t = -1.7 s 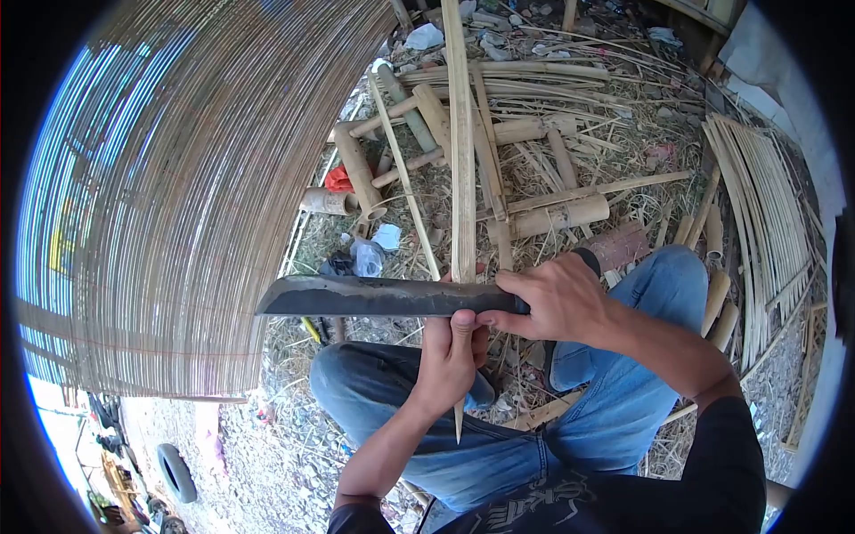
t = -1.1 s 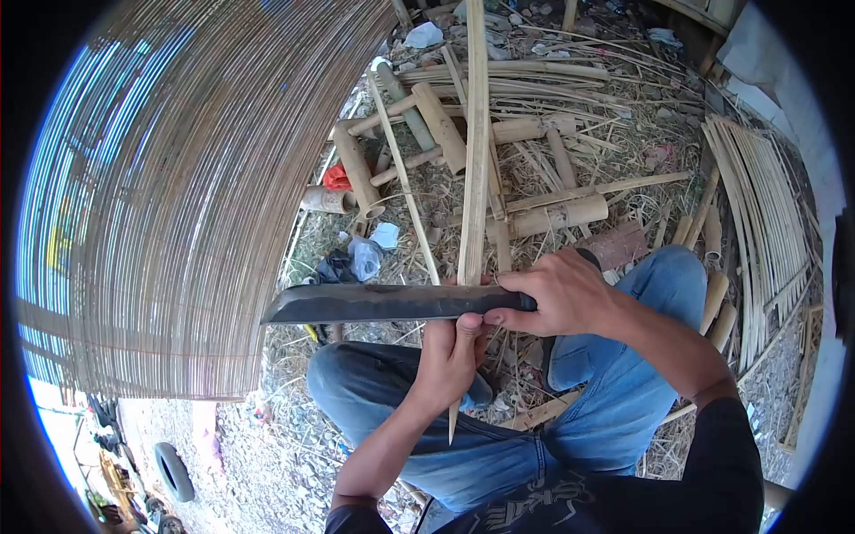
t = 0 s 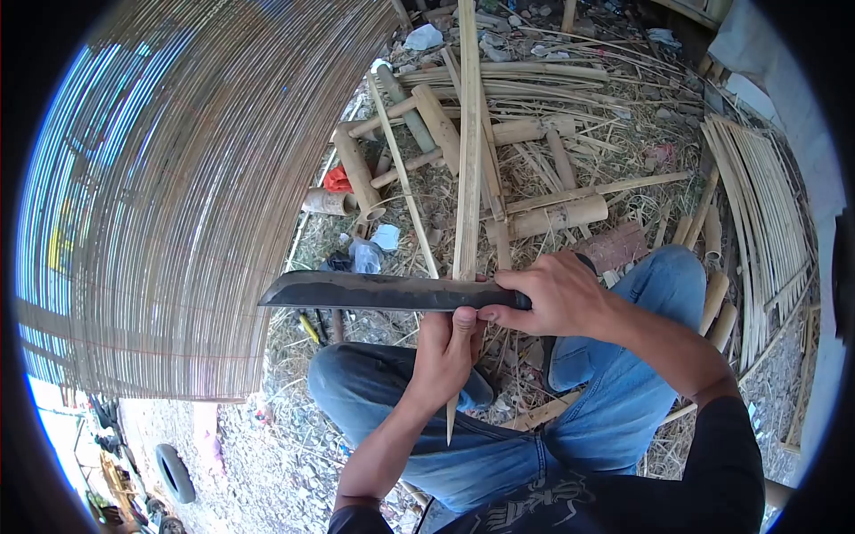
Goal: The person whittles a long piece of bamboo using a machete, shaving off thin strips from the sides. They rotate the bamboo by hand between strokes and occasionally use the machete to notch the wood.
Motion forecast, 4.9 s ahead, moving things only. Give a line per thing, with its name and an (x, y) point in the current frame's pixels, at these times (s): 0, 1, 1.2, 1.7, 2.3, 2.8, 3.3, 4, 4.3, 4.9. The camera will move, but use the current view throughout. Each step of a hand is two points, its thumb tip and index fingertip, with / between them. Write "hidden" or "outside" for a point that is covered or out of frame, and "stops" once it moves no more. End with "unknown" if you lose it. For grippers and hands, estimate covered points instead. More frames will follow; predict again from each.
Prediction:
machete with black handle: (421, 294) (429, 286) (427, 279) (421, 286) (420, 282) (430, 280) (427, 265) (423, 294) (426, 267) (416, 285)
left hand: (462, 298)/(483, 305) (463, 292)/(472, 303) (459, 290)/(469, 304) (464, 293)/(472, 305) (466, 293)/(474, 303) (486, 308)/(482, 305) (469, 299)/(473, 296) stops
right hand: (486, 322)/(513, 294) (480, 309)/(513, 282) (477, 301)/(506, 263) (479, 309)/(508, 277) (478, 302)/(513, 268) (489, 303)/(515, 274) (486, 295)/(518, 264) (481, 317)/(509, 280) (481, 292)/(517, 262) (487, 308)/(511, 273)

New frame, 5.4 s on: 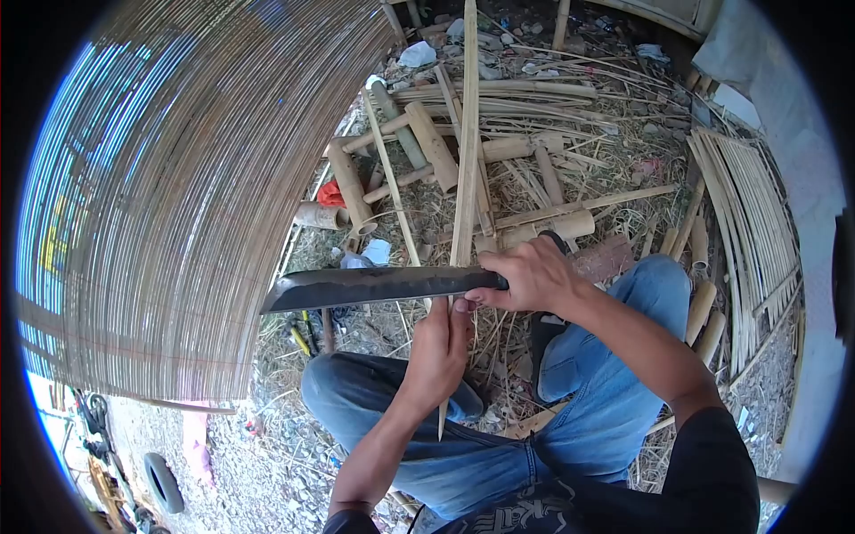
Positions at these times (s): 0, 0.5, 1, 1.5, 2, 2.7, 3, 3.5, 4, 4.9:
machete with black handle: (414, 282) (473, 158) (475, 136) (406, 235) (399, 241) (596, 100) (506, 116) (411, 270) (415, 273) (422, 291)
long pointed bamboo slat: (466, 190) (424, 191) (422, 191) (462, 187) (472, 191) (482, 198) (467, 205) (461, 196) (465, 195) (460, 189)
left hand: (461, 301)/(467, 303) (428, 308)/(438, 316) (429, 288)/(443, 294) (459, 301)/(462, 301) (477, 308)/(473, 308) (474, 315)/(476, 318) (484, 309)/(480, 299) (470, 314)/(467, 296) (470, 306)/(468, 297) (458, 306)/(463, 306)
right hand: (469, 302)/(494, 270) (521, 191)/(542, 182) (529, 197)/(542, 227) (466, 300)/(485, 270) (482, 277)/(482, 257) (574, 156)/(570, 149) (532, 209)/(534, 191) (473, 298)/(483, 283) (478, 295)/(501, 275) (473, 307)/(496, 272)

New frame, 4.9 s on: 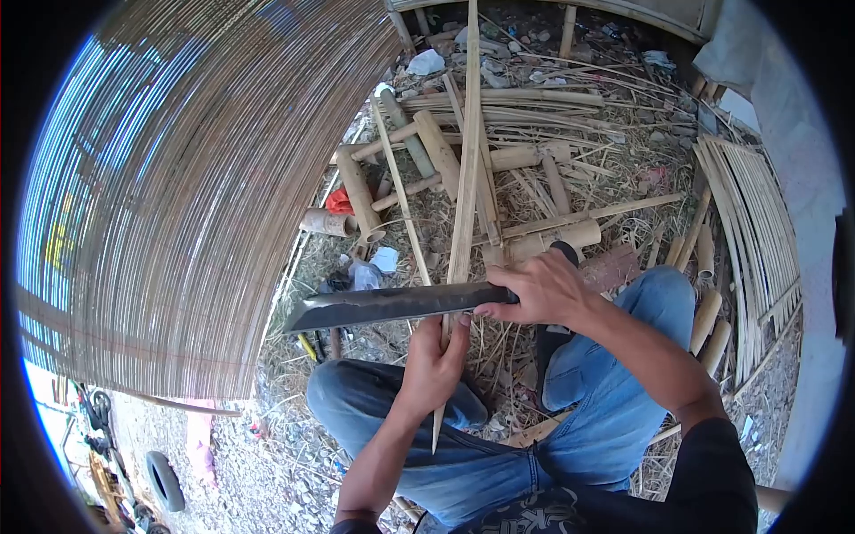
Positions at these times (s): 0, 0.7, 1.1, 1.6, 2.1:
machete with black handle: (427, 300) (427, 253) (434, 253) (450, 248) (504, 140)
long pointed bamboo slat: (466, 200) (458, 194) (464, 191) (483, 173) (495, 200)
left hand: (463, 315)/(468, 316) (457, 311)/(469, 313) (461, 309)/(475, 310) (466, 326)/(476, 322) (462, 390)/(468, 387)
right hand: (478, 317)/(501, 282) (477, 284)/(504, 256) (488, 280)/(511, 255) (506, 265)/(520, 236) (548, 186)/(562, 192)

